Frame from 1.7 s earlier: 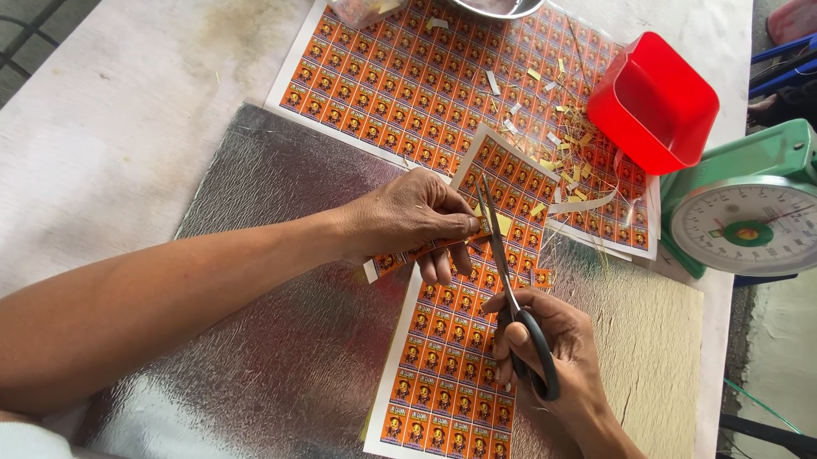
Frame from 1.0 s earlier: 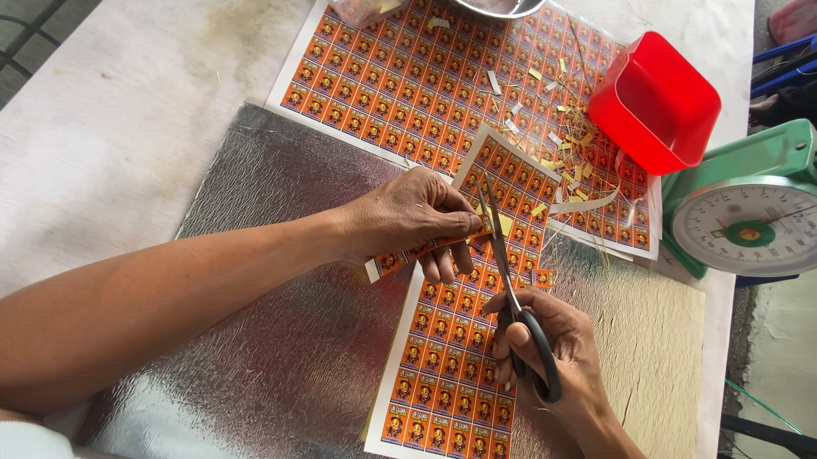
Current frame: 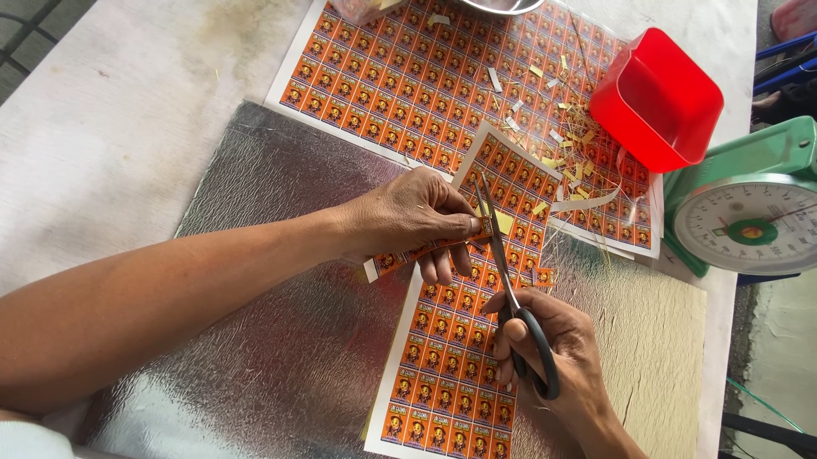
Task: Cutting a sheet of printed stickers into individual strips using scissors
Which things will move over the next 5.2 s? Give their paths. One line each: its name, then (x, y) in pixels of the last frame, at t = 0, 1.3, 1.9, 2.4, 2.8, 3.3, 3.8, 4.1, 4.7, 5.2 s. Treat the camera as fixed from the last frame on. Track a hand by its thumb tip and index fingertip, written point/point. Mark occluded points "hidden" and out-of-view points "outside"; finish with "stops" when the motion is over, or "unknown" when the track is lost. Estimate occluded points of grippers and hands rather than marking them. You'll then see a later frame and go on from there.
black-handled scissors: (508, 292) (506, 291) (553, 272) (555, 272) (549, 270) (536, 280) (514, 288) stops
narrow orange sticker sheet: (466, 317) (466, 317) (474, 310) (464, 300) (466, 301) (460, 308) stops
orange sticker strip: (430, 247) (429, 247) (482, 239) (488, 234) (487, 196) (481, 201) (492, 211) (495, 217) stops
left hand: (483, 224)/(486, 248) (486, 223)/(481, 254) (485, 253)/(479, 254) (490, 257)/(492, 231) (466, 203)/(492, 199) (483, 198)/(480, 214) (488, 210)/(488, 228) (492, 213)/(491, 236) stops
right hand: (508, 323)/(486, 311) (500, 320)/(486, 311) (557, 301)/(519, 280) (559, 299)/(523, 276) (552, 293)/(520, 271) (537, 331)/(506, 286) (518, 332)/(489, 300) (512, 329)/(489, 303) stops

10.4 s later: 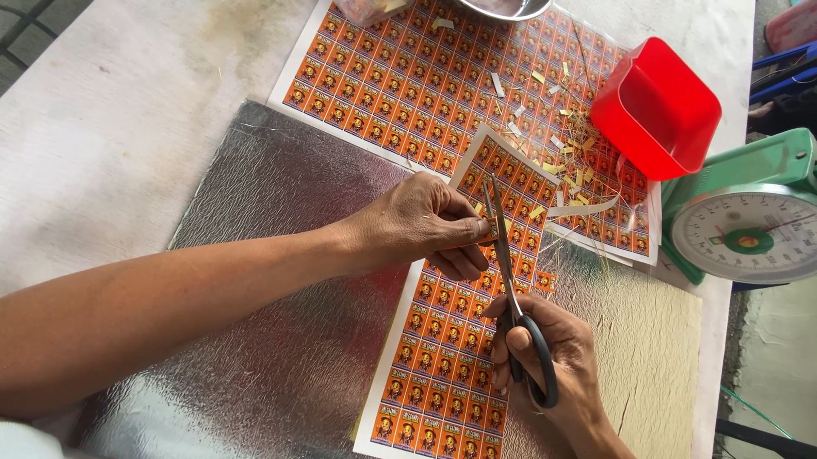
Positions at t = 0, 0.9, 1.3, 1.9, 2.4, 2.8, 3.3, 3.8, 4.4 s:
black-handled scissors: (511, 293) (510, 294) (532, 286) (527, 289) (514, 294) stops
orange sticker strip: (490, 229) (490, 230) (488, 214) (499, 215) (503, 225) stops
left hand: (493, 228)/(495, 249) (493, 226)/(489, 251) (478, 211)/(509, 219) (496, 216)/(488, 240) (504, 223)/(493, 253) (501, 225)/(493, 254) (500, 228)/(490, 255) (496, 227)/(487, 257) (496, 229)/(481, 257)
right hand: (509, 332)/(487, 316) (505, 331)/(489, 317) (525, 326)/(503, 292) (528, 333)/(497, 296) (516, 337)/(485, 307) (516, 336)/(485, 310) (515, 336)/(484, 310) (511, 334)/(486, 313) (509, 332)/(488, 317)

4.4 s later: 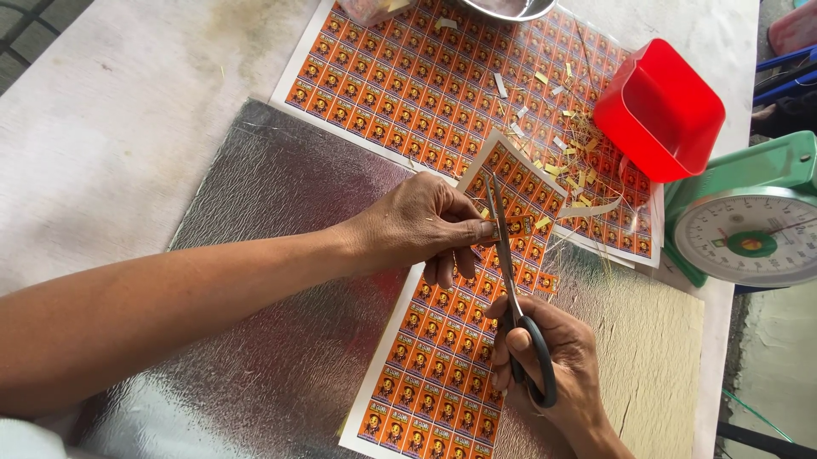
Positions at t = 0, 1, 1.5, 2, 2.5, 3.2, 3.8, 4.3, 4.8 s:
black-handled scissors: (512, 293) (512, 297) (510, 297) (511, 297) (511, 296) (509, 296) (529, 289) (518, 291) (515, 291)
orange sticker strip: (499, 227) (492, 228) (494, 231) (493, 230) (493, 230) (492, 230) (492, 215) (489, 210) (502, 223)
left hand: (497, 229)/(483, 257) (500, 223)/(483, 255) (502, 225)/(485, 259) (504, 228)/(487, 258) (502, 227)/(487, 259) (497, 227)/(485, 259) (471, 228)/(511, 217) (495, 216)/(488, 237) (501, 228)/(498, 253)
right hand: (511, 332)/(489, 317) (513, 342)/(485, 314) (509, 335)/(488, 317) (509, 335)/(487, 315) (509, 333)/(488, 316) (503, 333)/(488, 319) (531, 337)/(493, 302) (518, 334)/(489, 308) (516, 330)/(488, 312)

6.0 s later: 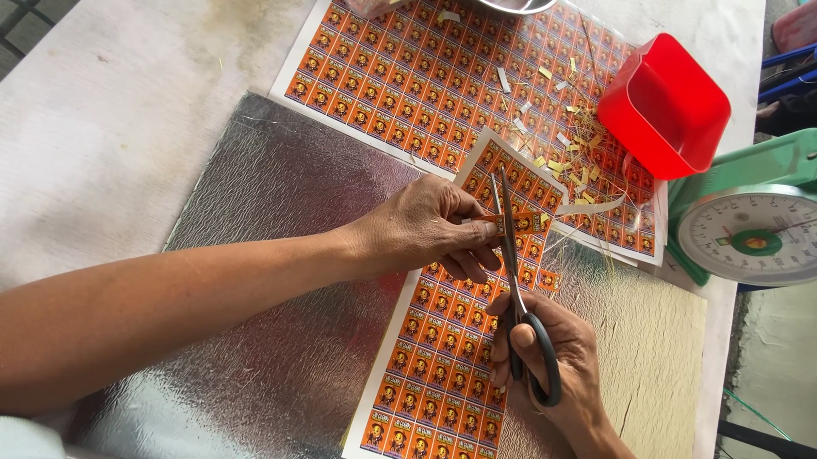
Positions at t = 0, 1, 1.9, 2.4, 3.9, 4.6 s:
black-handled scissors: (514, 289) (517, 287) (514, 293) (514, 291) (539, 280) (521, 292)
left hand: (499, 230)/(501, 251) (498, 231)/(495, 258) (501, 230)/(497, 259) (497, 231)/(494, 257) (491, 201)/(507, 215) (501, 211)/(507, 232)
right hand: (514, 329)/(489, 313) (510, 322)/(494, 311) (511, 333)/(490, 316) (500, 327)/(494, 315) (527, 324)/(509, 291) (521, 338)/(492, 307)

